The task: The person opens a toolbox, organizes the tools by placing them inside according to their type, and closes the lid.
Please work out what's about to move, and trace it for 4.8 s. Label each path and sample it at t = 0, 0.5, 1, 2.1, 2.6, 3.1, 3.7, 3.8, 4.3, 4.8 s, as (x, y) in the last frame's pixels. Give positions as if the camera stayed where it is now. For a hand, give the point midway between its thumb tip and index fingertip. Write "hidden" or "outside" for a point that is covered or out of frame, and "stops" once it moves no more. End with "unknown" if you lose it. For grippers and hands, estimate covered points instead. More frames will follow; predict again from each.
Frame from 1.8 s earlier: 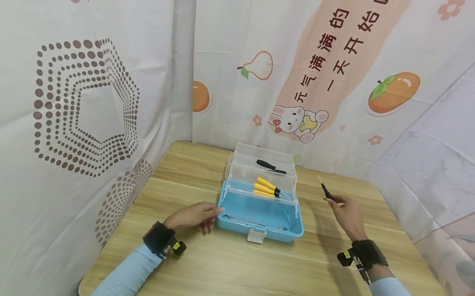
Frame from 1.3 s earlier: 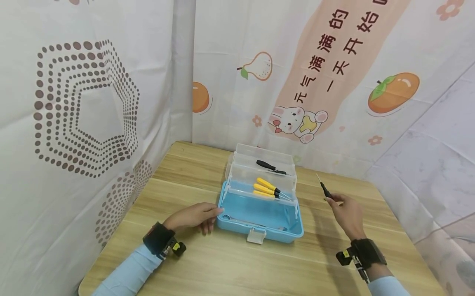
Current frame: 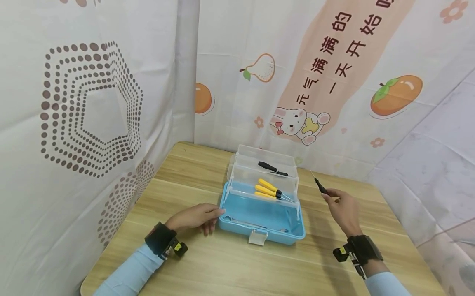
small black screwdriver: (321, 187) (318, 185) (316, 183) (309, 177) (303, 175) (297, 172) (285, 169) (282, 168) (272, 167) (268, 166)
right hand: (329, 194) (327, 192) (325, 191) (318, 186) (313, 183) (307, 179) (297, 174) (295, 174) (287, 172) (281, 170)

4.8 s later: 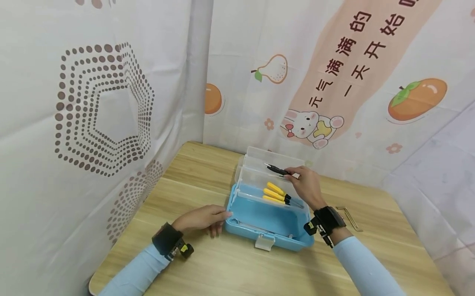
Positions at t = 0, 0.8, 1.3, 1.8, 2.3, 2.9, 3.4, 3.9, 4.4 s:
small black screwdriver: (278, 170) (269, 170) stops
brass-colored hex key: (351, 218) (351, 218) (351, 218) (346, 216) (346, 214) (347, 214) (347, 206) (342, 199) (335, 191)
right hand: (291, 174) (330, 187) (363, 225) (361, 233) (363, 228) (363, 224) (363, 216) (357, 208) (350, 200)

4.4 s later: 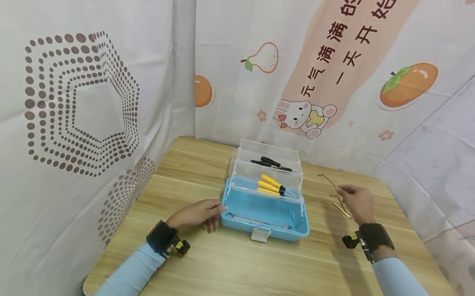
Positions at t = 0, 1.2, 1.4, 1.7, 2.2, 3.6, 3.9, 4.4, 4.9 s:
brass-colored hex key: (330, 181) (321, 172) (320, 171) (317, 169) (313, 166) (299, 160) (296, 159) (291, 158) (286, 158)
right hand: (344, 190) (335, 180) (333, 179) (330, 177) (326, 173) (313, 167) (310, 165) (305, 162) (302, 162)

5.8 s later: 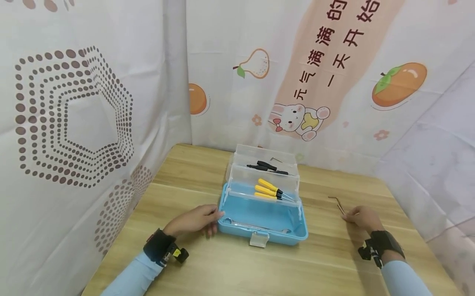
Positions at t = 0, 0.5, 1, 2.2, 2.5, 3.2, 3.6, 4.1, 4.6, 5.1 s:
brass-colored hex key: (342, 213) (337, 214) (340, 211) (338, 201) (339, 199) (337, 196) (335, 192) (332, 188) (328, 186) (324, 181)
right hand: (352, 219) (351, 225) (350, 216) (351, 209) (351, 207) (350, 203) (347, 200) (344, 195) (341, 192) (336, 188)

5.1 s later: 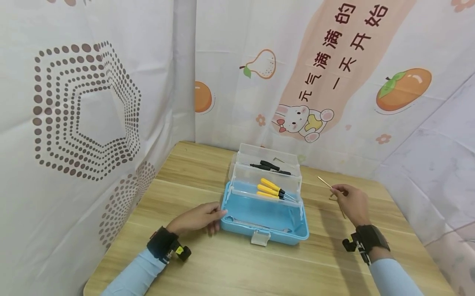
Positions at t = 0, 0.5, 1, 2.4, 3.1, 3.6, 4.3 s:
brass-colored hex key: (326, 183) (323, 180) (320, 177) (312, 168) (303, 163) (296, 157) (284, 156)
right hand: (337, 190) (334, 186) (330, 184) (323, 173) (315, 165) (306, 158) (296, 159)

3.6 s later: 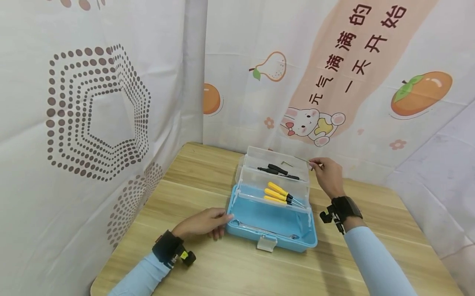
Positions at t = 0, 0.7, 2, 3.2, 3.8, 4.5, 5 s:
brass-colored hex key: (305, 161) (292, 160) stops
brass-colored hex key: hidden hidden (350, 211) (347, 204) (341, 192) (337, 187) (335, 184)
right hand: (316, 163) (305, 163) (362, 227) (362, 215) (354, 202) (349, 196) (347, 193)

